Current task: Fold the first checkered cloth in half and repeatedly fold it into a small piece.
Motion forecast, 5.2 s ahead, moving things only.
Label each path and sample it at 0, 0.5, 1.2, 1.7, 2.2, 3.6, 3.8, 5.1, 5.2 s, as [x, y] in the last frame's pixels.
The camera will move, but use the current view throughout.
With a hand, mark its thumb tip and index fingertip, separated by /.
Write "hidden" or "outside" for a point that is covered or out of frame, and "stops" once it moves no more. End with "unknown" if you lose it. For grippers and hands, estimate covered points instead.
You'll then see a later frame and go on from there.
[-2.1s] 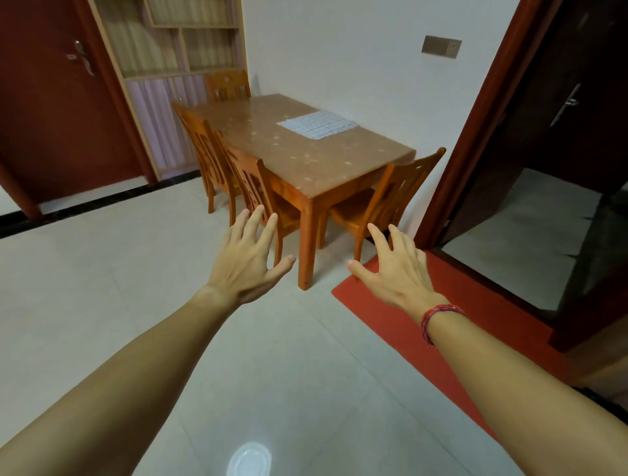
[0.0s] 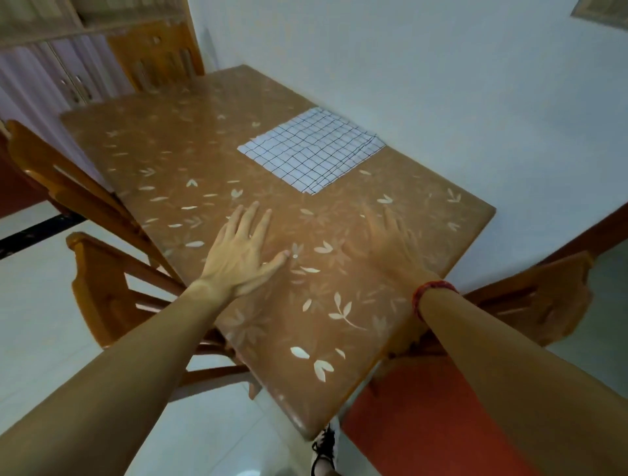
white checkered cloth: [311, 148] [311, 148] [311, 148] [311, 148] [303, 158] [323, 214] [330, 220] [312, 268] [311, 269]

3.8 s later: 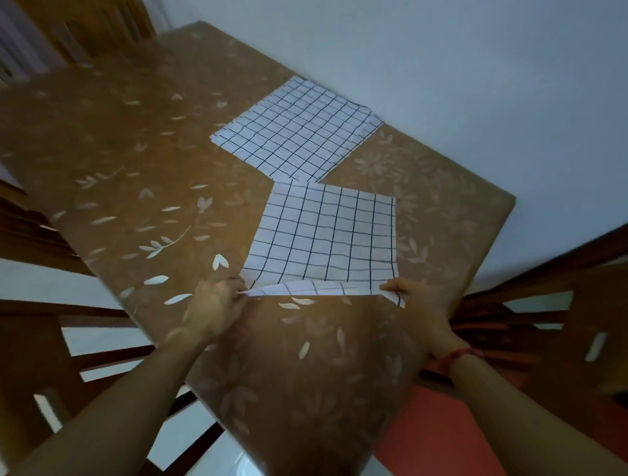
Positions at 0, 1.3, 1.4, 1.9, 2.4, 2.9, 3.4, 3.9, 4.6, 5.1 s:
white checkered cloth: [325, 238] [307, 294] [305, 293] [302, 289] stops
left hand: [244, 295]/[244, 297] [239, 266]/[241, 266] [239, 262]/[240, 262] [234, 259]/[227, 246] [224, 337]/[216, 326] [226, 331]/[214, 320] [285, 351]/[289, 340] [297, 361]/[296, 339] [258, 372]/[252, 349] [239, 377]/[227, 357]
right hand: [386, 303]/[380, 292] [372, 279]/[373, 264] [369, 276]/[371, 262] [359, 267]/[370, 255] [374, 315]/[375, 308] [382, 316]/[385, 310] [371, 306]/[372, 292] [321, 347]/[326, 313] [293, 375]/[301, 335] [357, 360]/[374, 325]

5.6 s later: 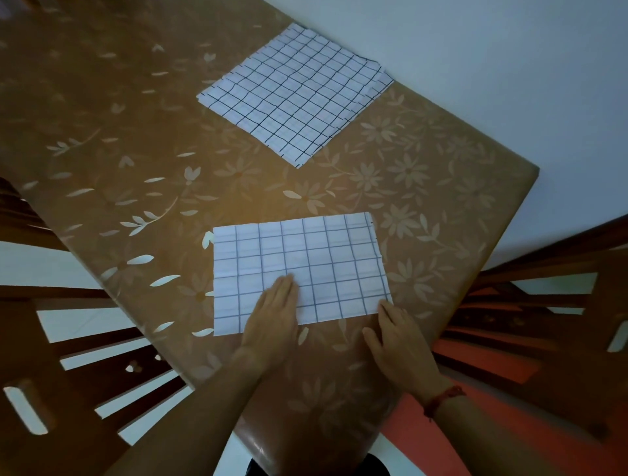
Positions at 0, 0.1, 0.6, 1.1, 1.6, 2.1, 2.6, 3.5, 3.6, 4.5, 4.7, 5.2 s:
white checkered cloth: [297, 270] [297, 272] [299, 270] [301, 267] [323, 250] [314, 268] [322, 316] [313, 284] [312, 283] [318, 277] stops
left hand: [294, 317]/[292, 282] [299, 317]/[303, 277] [298, 311]/[303, 278] [300, 306]/[304, 273] [316, 318]/[317, 274] [293, 325]/[296, 296] [285, 380]/[295, 338] [266, 300]/[264, 305] [265, 296]/[265, 300] [290, 347]/[289, 333] [284, 350]/[279, 336] [281, 354]/[276, 330]
right hand: [367, 326]/[382, 302] [370, 321]/[379, 303] [380, 247]/[379, 260] [360, 241]/[370, 249] [377, 271]/[382, 273] [363, 330]/[360, 309] [376, 327]/[369, 331] [358, 289]/[364, 298] [357, 287]/[361, 295] [360, 288]/[372, 269] [313, 340]/[319, 301] [279, 363]/[286, 324]

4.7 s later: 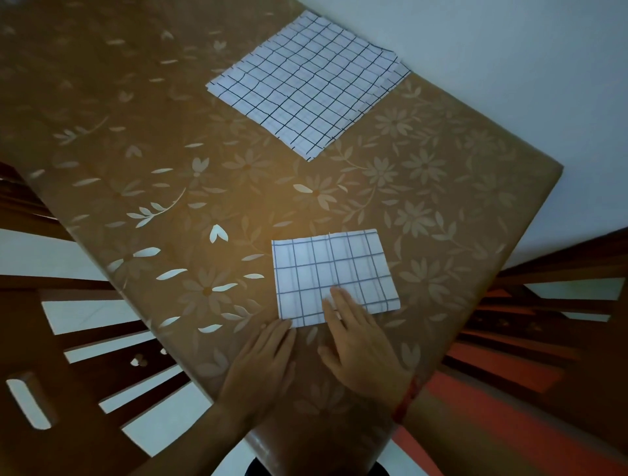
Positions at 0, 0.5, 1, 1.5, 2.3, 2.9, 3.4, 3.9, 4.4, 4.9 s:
white checkered cloth: [332, 277] [333, 277] [333, 278] [332, 279] [331, 276] [335, 275] [334, 281] [315, 297] [322, 323] [317, 309]
left hand: [293, 349]/[288, 335] [290, 353]/[284, 328] [281, 358]/[280, 329] [283, 353]/[276, 333] [316, 316]/[308, 319] [313, 322]/[309, 317] [326, 327]/[323, 301] [316, 350]/[302, 309] [293, 360]/[288, 330] [274, 333]/[271, 325]
right hand: [323, 340]/[329, 300] [288, 363]/[295, 322] [300, 362]/[313, 319] [365, 342]/[387, 307] [383, 271]/[384, 283] [366, 264]/[376, 271] [368, 296]/[372, 295] [360, 344]/[354, 326] [364, 346]/[362, 335] [354, 324]/[359, 322]

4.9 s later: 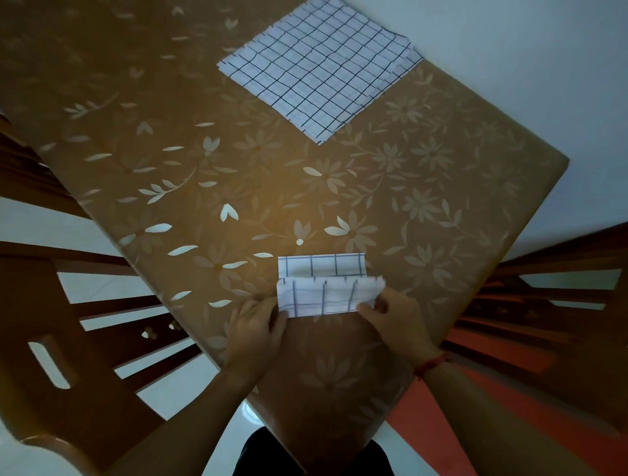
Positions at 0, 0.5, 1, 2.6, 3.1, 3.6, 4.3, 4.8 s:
white checkered cloth: [325, 288] [323, 283] [321, 283] [322, 283] [321, 283] [321, 283] [334, 275] [332, 288]
left hand: [283, 309]/[280, 302] [284, 300]/[274, 285] [283, 297]/[282, 268] [286, 299]/[279, 272] unknown
right hand: [361, 303]/[365, 302] [357, 291]/[362, 276] [321, 291]/[329, 262] [354, 294]/[353, 255] unknown

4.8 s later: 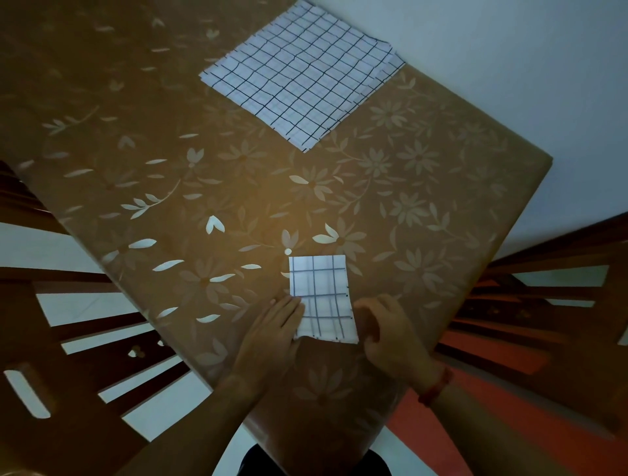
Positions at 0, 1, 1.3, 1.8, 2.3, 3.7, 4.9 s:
white checkered cloth: [322, 297] [318, 281] [317, 278] [317, 277] [316, 275] [317, 278] [325, 281]
left hand: [303, 331]/[299, 307] [292, 291]/[286, 275] [290, 290]/[284, 275] [293, 287]/[293, 264] [293, 291]/[290, 269] [300, 287]/[295, 255] [306, 270]/[303, 262]
right hand: [367, 332]/[357, 309] [342, 288]/[345, 290] [338, 275]/[340, 276] [337, 271]/[341, 269] [305, 281]/[299, 255] [330, 289]/[330, 252] [349, 281]/[350, 278]

